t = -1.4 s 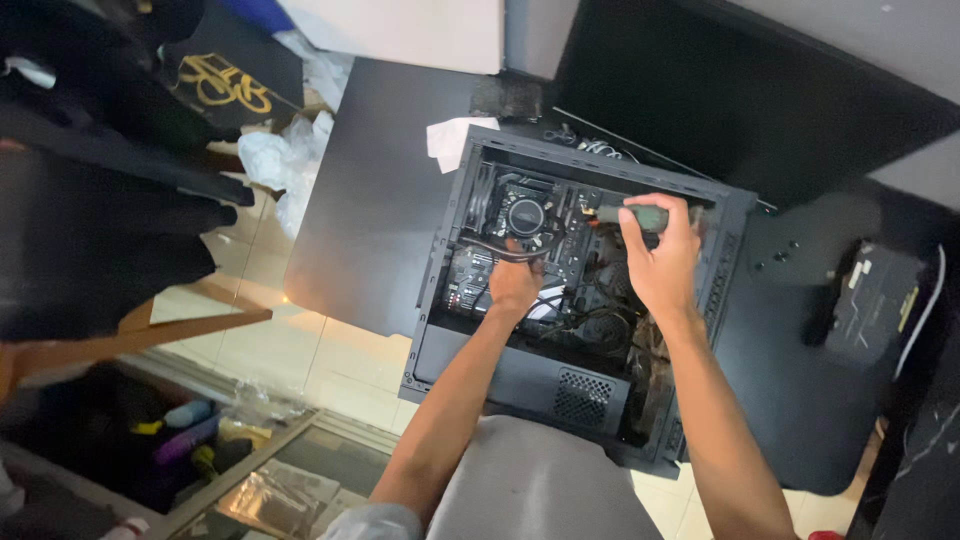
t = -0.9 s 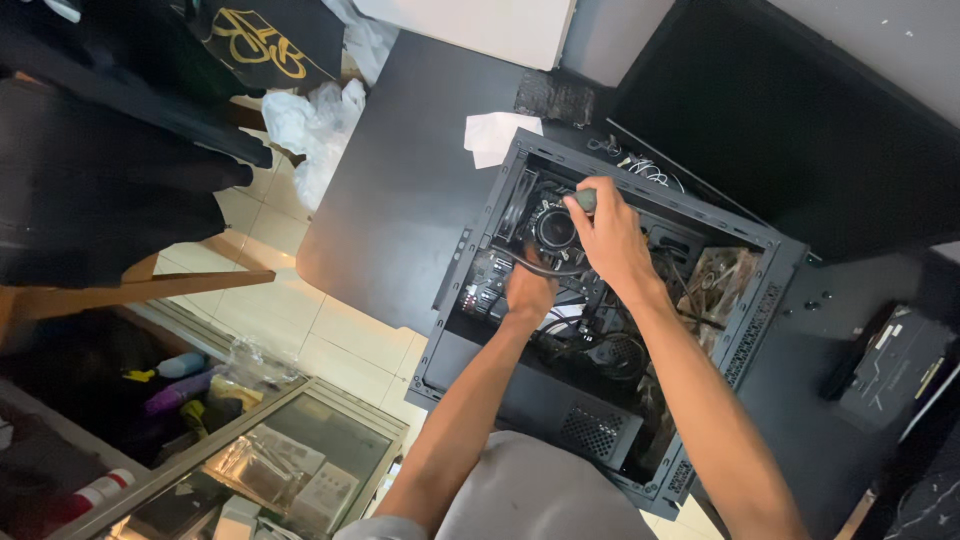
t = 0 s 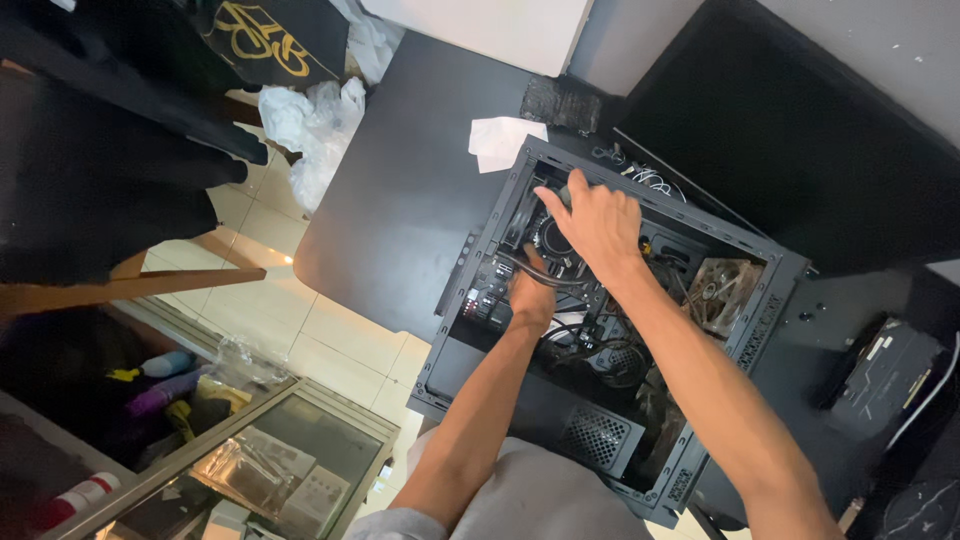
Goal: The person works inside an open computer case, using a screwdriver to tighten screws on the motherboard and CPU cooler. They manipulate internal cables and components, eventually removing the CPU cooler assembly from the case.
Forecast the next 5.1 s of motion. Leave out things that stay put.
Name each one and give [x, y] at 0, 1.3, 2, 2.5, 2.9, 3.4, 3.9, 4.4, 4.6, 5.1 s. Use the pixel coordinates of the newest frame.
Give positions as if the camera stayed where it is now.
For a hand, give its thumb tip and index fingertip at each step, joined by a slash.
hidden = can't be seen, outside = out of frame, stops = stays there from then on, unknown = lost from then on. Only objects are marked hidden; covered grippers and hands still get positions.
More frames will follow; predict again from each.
green-handled screwdriver: hidden [565, 197] [561, 201] [559, 203] [562, 207] [562, 210] [587, 212] [553, 241] stops
left hand: [544, 281]/[528, 248] [563, 234]/[546, 211] [564, 237]/[551, 212] [562, 233]/[548, 214] [565, 238]/[551, 215] [567, 237]/[551, 217] [567, 264]/[540, 234] [564, 281]/[550, 263] [566, 277]/[552, 266] [559, 275]/[545, 270]
right hand: [542, 194]/[579, 179] [553, 201]/[559, 188] [536, 187]/[558, 177] [558, 197]/[558, 187] [559, 205]/[552, 191] [563, 204]/[557, 195] [581, 219]/[585, 201] [556, 250]/[553, 236] stops

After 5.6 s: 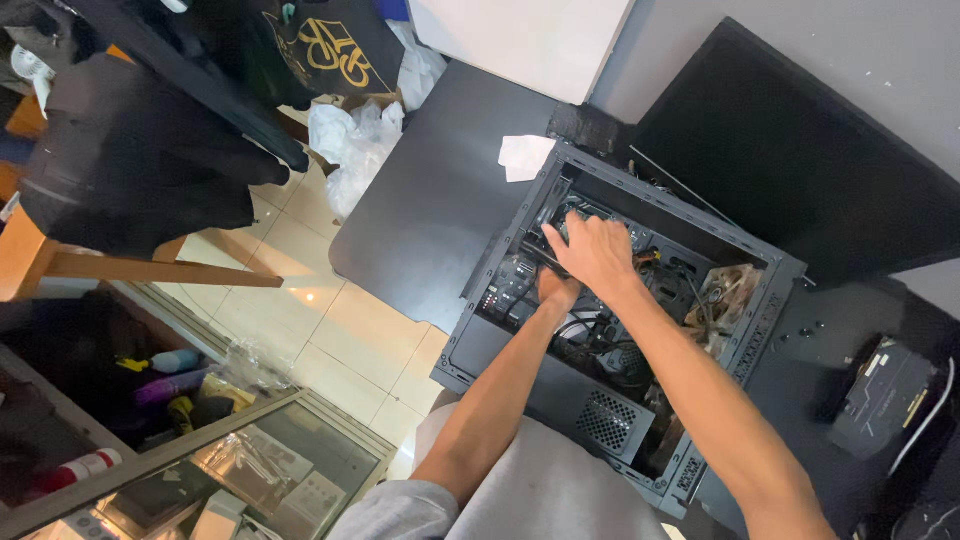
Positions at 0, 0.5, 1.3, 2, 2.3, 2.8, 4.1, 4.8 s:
green-handled screwdriver: [566, 233] [560, 232] [568, 235] [563, 235] [569, 234] [577, 236] [660, 233] [649, 224]
left hand: [579, 270]/[567, 267] [580, 267]/[568, 266] [578, 266]/[566, 267] [576, 266]/[564, 269] [576, 265]/[564, 269] [576, 263]/[566, 266] [590, 286]/[579, 256] [620, 257]/[607, 232]
right hand: [547, 230]/[576, 235] [555, 225]/[558, 224] [557, 235]/[560, 225] [557, 235]/[560, 230] [555, 233]/[569, 223] [568, 237]/[569, 227] [657, 231]/[663, 227] [646, 220]/[651, 219]

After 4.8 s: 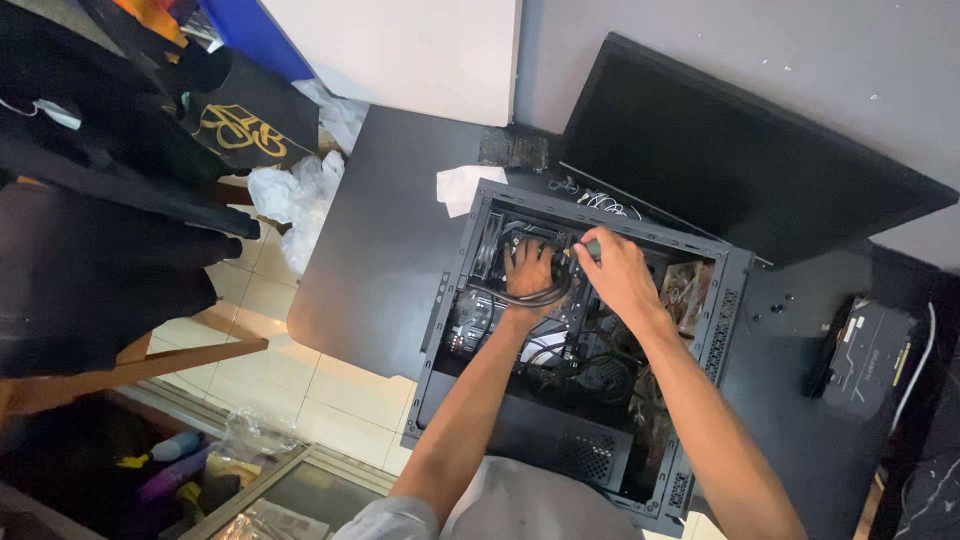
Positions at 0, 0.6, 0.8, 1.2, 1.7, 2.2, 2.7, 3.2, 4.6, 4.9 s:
green-handled screwdriver: [583, 249] [553, 250] [548, 246] [557, 244] [561, 245] [554, 245] [568, 237] [557, 243] [616, 289] [752, 383]
left hand: [569, 279]/[552, 255] [557, 263]/[549, 252] [554, 264]/[548, 250] [555, 262]/[549, 250] [558, 257]/[548, 250] [563, 267]/[551, 253] [581, 288]/[553, 252] [569, 284]/[551, 250] [617, 361]/[591, 352] [722, 396]/[720, 387]
right hand: [579, 247]/[586, 242] [552, 256]/[553, 242] [543, 240]/[548, 235] [553, 246]/[551, 234] [542, 249]/[558, 245] [557, 239]/[553, 237] [558, 244]/[560, 236] [553, 237]/[562, 236] [623, 296]/[630, 278] [746, 410]/[776, 427]

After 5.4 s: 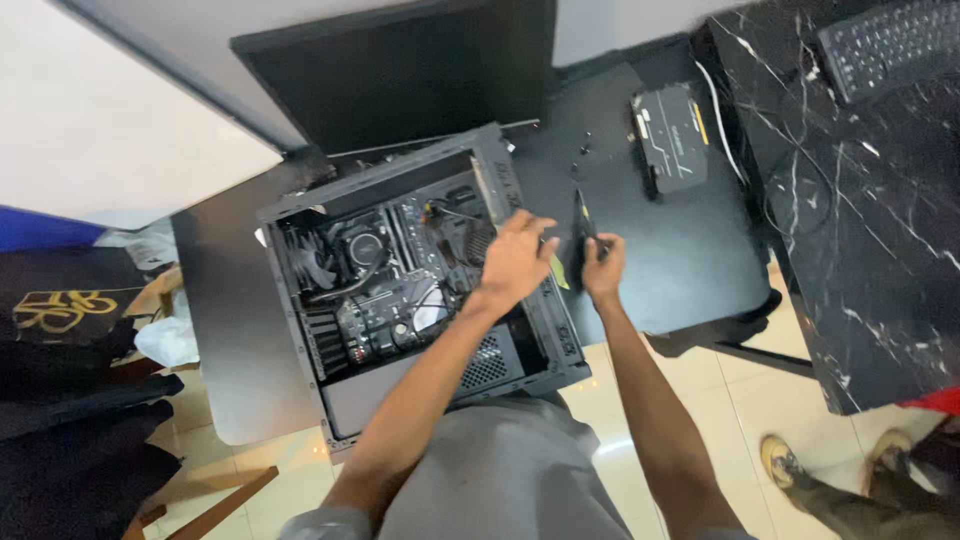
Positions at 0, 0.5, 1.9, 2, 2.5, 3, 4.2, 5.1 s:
left hand: [553, 241]/[554, 227] [497, 246]/[485, 233] [359, 283]/[355, 281] [358, 284]/[356, 282] [361, 285]/[353, 277] [362, 286]/[353, 277] [358, 290]/[350, 278] [352, 290]/[349, 279]
right hand: [592, 237]/[602, 235] [580, 214]/[585, 206] [376, 228]/[385, 230] [381, 228]/[387, 225] [372, 227]/[380, 228] [382, 233]/[381, 225] stops

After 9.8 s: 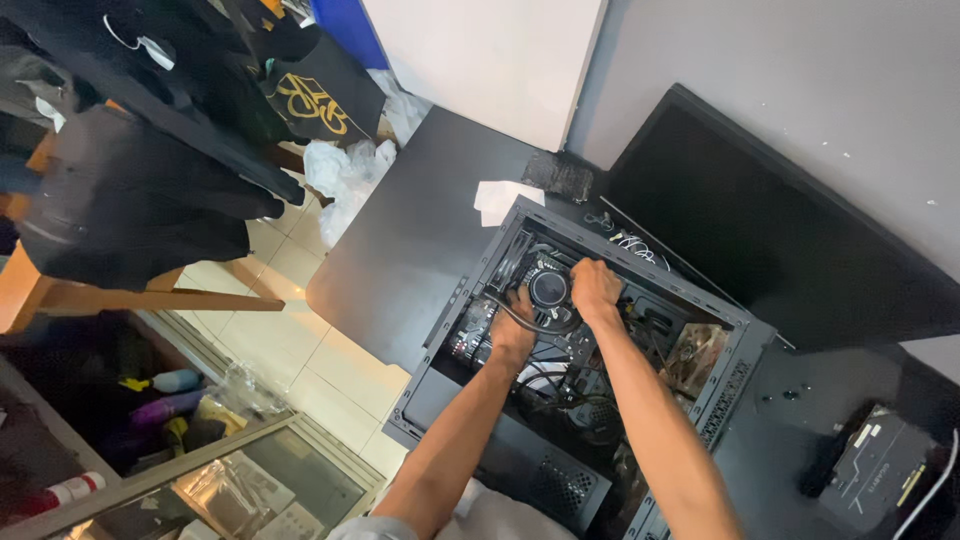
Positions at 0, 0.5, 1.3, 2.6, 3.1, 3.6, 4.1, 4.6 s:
left hand: [521, 314]/[524, 298] [520, 318]/[524, 302] [520, 316]/[526, 298] [526, 353]/[510, 345] [522, 351]/[513, 355] [528, 358]/[519, 348] [520, 366]/[515, 357] [517, 367]/[513, 356]
right hand: [580, 284]/[577, 286] [577, 281]/[576, 281] [579, 283]/[577, 283] [528, 298]/[532, 294] [531, 295]/[533, 291] [571, 336]/[577, 327] [528, 342]/[536, 339] [530, 335]/[537, 340]

